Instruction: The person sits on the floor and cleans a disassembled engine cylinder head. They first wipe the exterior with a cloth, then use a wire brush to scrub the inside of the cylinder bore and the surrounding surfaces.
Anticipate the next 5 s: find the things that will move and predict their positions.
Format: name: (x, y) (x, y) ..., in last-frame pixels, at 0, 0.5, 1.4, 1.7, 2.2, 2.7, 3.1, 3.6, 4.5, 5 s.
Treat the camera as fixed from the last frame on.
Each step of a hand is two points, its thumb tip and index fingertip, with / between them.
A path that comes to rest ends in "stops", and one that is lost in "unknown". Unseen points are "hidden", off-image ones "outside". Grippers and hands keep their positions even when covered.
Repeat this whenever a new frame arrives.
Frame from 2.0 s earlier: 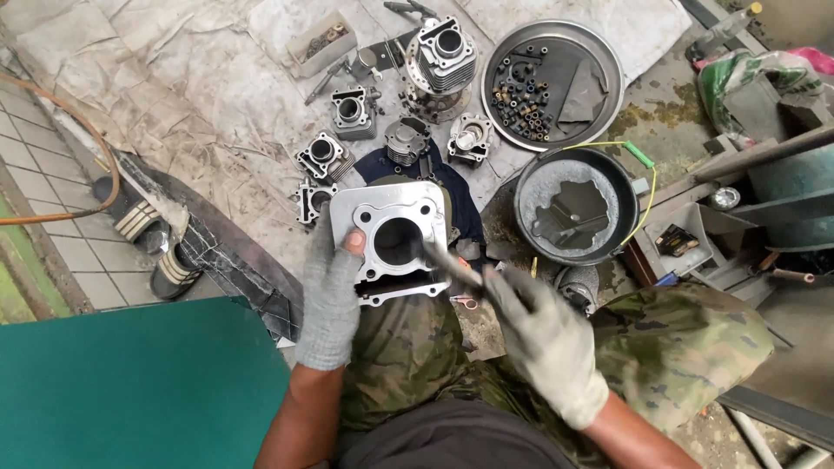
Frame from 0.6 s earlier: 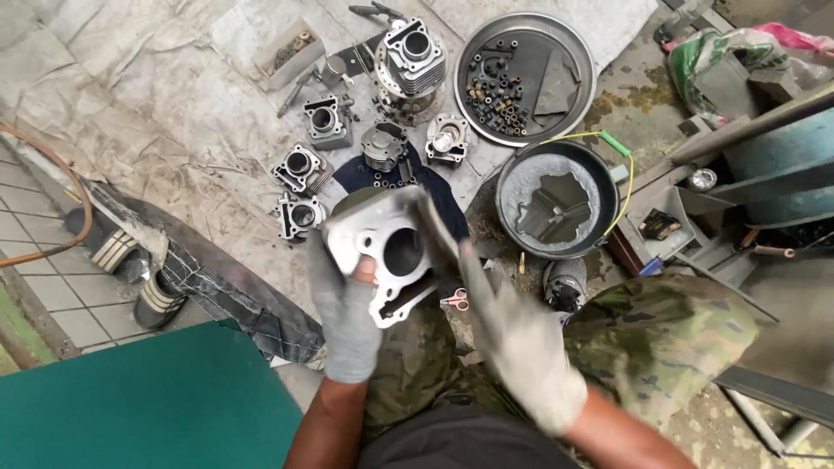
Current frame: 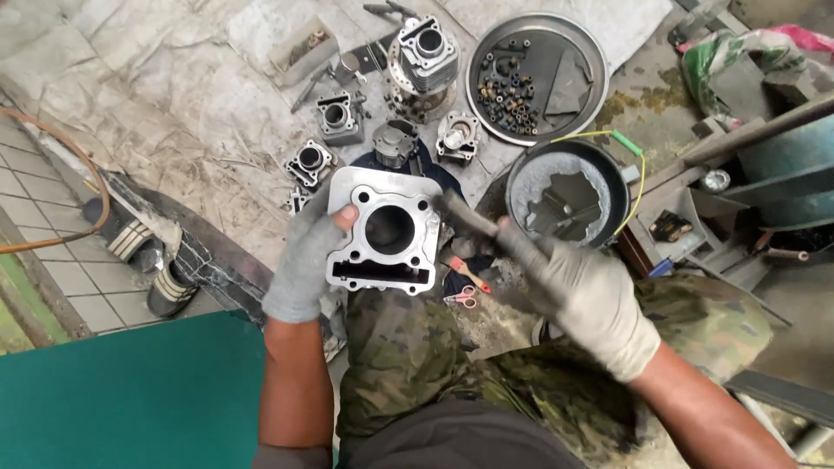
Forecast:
silver engine cylinder block: (387, 231) (396, 236) (396, 260) (399, 222) (442, 212) (430, 218) (418, 215) (417, 211) (415, 210) (410, 214)
wire brush: (482, 225) (464, 245) (468, 251) (461, 228) (508, 228) (535, 225) (473, 233) (466, 222) (468, 196) (467, 229)
left hand: (356, 212)/(373, 176) (366, 224)/(363, 182) (375, 274)/(325, 210) (400, 231)/(349, 185) (449, 216)/(408, 178) (412, 210)/(396, 184) (400, 211)/(379, 182) (415, 204)/(365, 169) (379, 196)/(355, 171) (399, 206)/(353, 160)
right hand: (537, 266)/(507, 236) (534, 288)/(493, 245) (498, 315)/(489, 262) (484, 278)/(474, 226) (518, 283)/(515, 236) (528, 266)/(534, 226) (513, 284)/(488, 234) (493, 282)/(477, 226) (500, 258)/(483, 197) (504, 290)/(479, 230)

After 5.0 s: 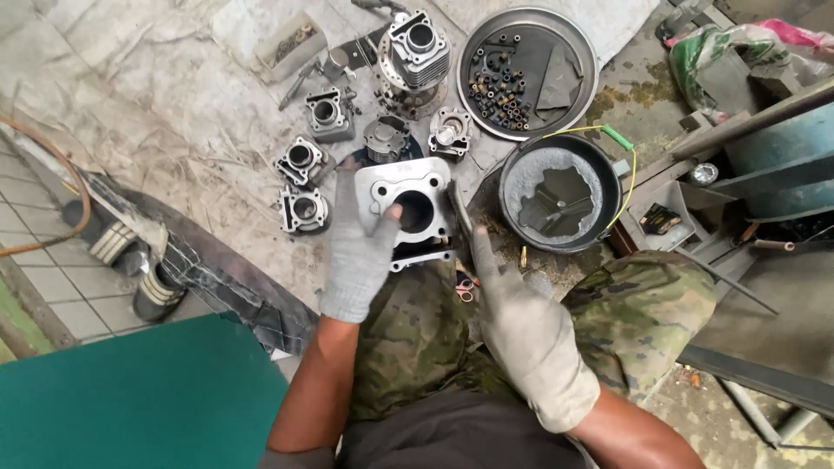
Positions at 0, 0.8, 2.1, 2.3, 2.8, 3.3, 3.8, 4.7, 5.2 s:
wire brush: (467, 227) (466, 214) (457, 174) (450, 244) (450, 171) (446, 223) (461, 234) (463, 176) (475, 207)
left hand: (397, 205)/(349, 158) (400, 200)/(357, 157) (402, 203)/(361, 161) (401, 205)/(363, 164) (406, 211)/(363, 168) (394, 201)/(350, 159) (400, 205)/(359, 166) (410, 210)/(367, 168) (410, 211)/(369, 169)
right hand: (504, 288)/(480, 228) (501, 279)/(473, 212) (497, 242)/(472, 183) (486, 287)/(467, 239) (481, 245)/(460, 182) (476, 273)/(459, 217) (496, 291)/(473, 239) (490, 257)/(476, 194) (502, 273)/(484, 213)

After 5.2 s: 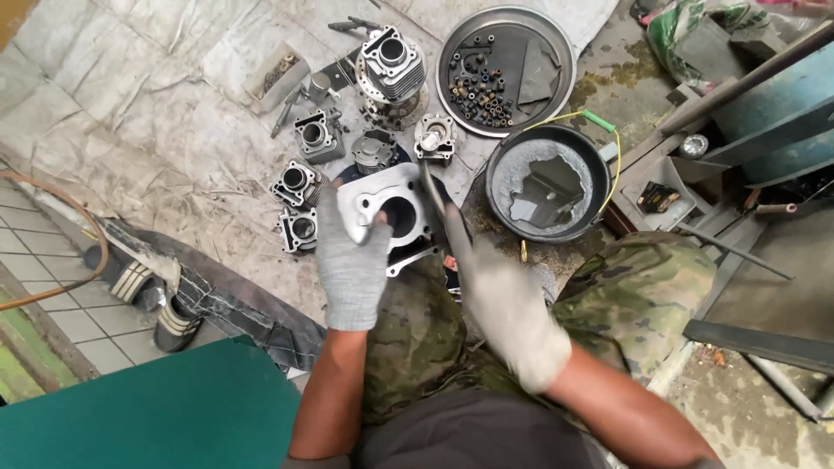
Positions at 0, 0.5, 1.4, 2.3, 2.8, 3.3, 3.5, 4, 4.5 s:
wire brush: (440, 206) (440, 238) (442, 184) (436, 206) (428, 201) (459, 181) (428, 184) (437, 232) (427, 222)
left hand: (384, 217)/(339, 182) (379, 214)/(337, 179) (392, 217)/(351, 182) (387, 212)/(344, 179) (378, 212)/(333, 178) (367, 214)/(325, 179) (382, 220)/(338, 184) (371, 211)/(335, 180) (376, 214)/(332, 175)
right hand: (477, 266)/(449, 210) (480, 286)/(450, 234) (468, 250)/(455, 197) (476, 269)/(449, 214) (468, 258)/(440, 206) (488, 247)/(470, 193) (464, 251)/(438, 196) (473, 294)/(454, 240) (467, 272)/(440, 219)

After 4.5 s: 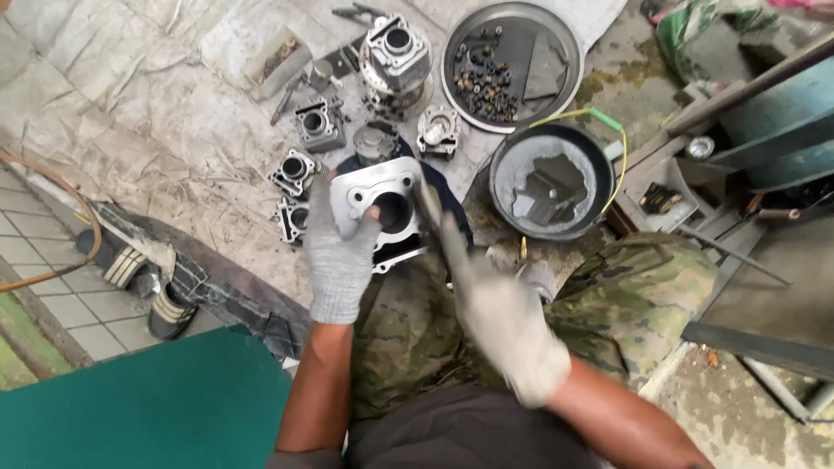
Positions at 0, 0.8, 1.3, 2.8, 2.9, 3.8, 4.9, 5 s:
silver engine cylinder block: (384, 214) (393, 215) (370, 213) (396, 233) (398, 232) (387, 230) stops
wire brush: (434, 221) (431, 219) (498, 219) (443, 219) (432, 185) (428, 220) (421, 191) (426, 227)
left hand: (381, 210)/(336, 170) (387, 213)/(343, 168) (369, 213)/(325, 156) (396, 219)/(382, 186) (399, 218)/(383, 186) (390, 216)/(375, 173) (387, 221)/(369, 182) (383, 219)/(361, 179)
right hand: (473, 273)/(447, 218) (471, 278)/(439, 220) (515, 268)/(516, 225) (484, 271)/(459, 222) (481, 247)/(449, 197) (473, 278)/(437, 218) (466, 254)/(437, 206) (474, 276)/(440, 228)

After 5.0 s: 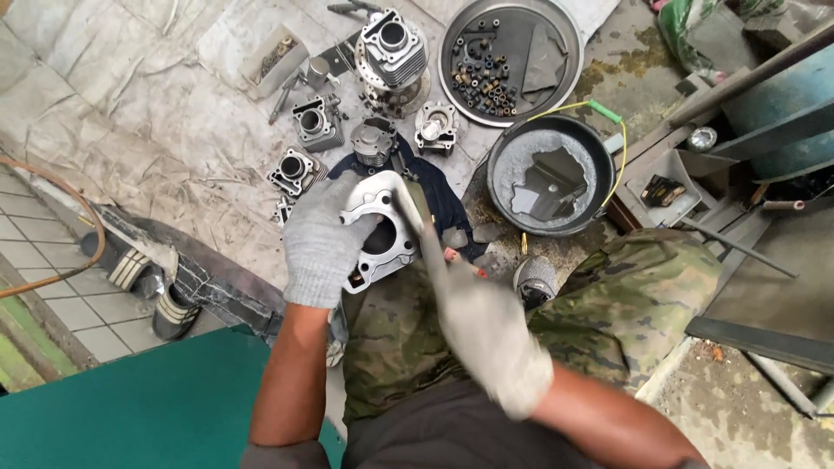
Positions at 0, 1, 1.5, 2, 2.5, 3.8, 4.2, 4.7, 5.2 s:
wire brush: (417, 224) (411, 186) (426, 226) (422, 192) (430, 234) (429, 195) (429, 191) (430, 203) (433, 248)
left hand: (376, 216)/(354, 176) (384, 217)/(367, 183) (378, 231)/(318, 196) (376, 223)/(337, 185) (371, 225)/(334, 183) (373, 220)/(344, 179) (376, 222)/(342, 183) (378, 224)/(356, 192) (377, 223)/(348, 182)
right hand: (466, 273)/(430, 225) (458, 255)/(427, 198) (465, 276)/(440, 228) (459, 257)/(436, 204) (465, 285)/(443, 230) (466, 263)/(442, 210) (471, 260)/(445, 201) (472, 265)/(447, 208) (480, 295)/(449, 242)

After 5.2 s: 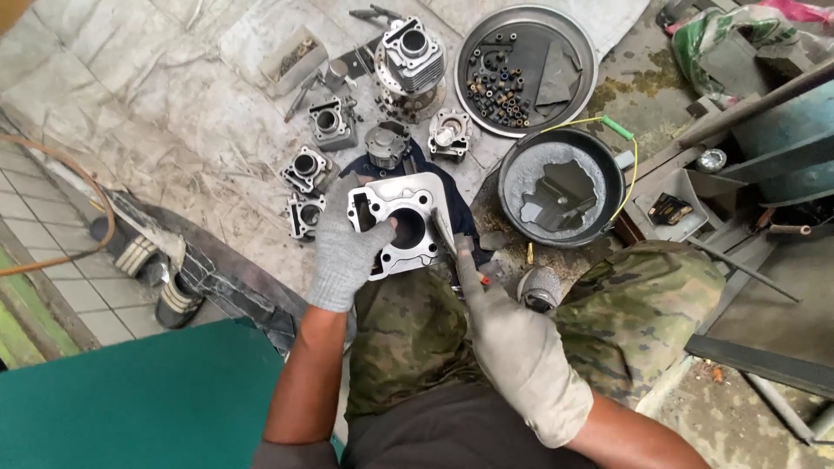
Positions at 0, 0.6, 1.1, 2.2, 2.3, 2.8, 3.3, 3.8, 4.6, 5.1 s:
wire brush: (451, 245) (452, 188) (452, 241) (470, 224) (473, 229) (471, 247) (452, 242) (455, 233) (454, 257) (450, 227)
left hand: (394, 219)/(368, 178) (395, 216)/(370, 173) (391, 220)/(373, 184) (384, 222)/(367, 180) (391, 221)/(355, 174) (383, 221)/(351, 175) (392, 214)/(384, 168) (392, 222)/(364, 182) (385, 221)/(369, 174) (391, 224)/(374, 170)
right hand: (495, 294)/(467, 239) (485, 254)/(464, 200) (497, 295)/(471, 238) (492, 278)/(481, 232) (492, 282)/(484, 238) (494, 303)/(487, 259) (492, 292)/(465, 241) (473, 309)/(472, 236) (497, 304)/(472, 250) (490, 283)/(462, 229)

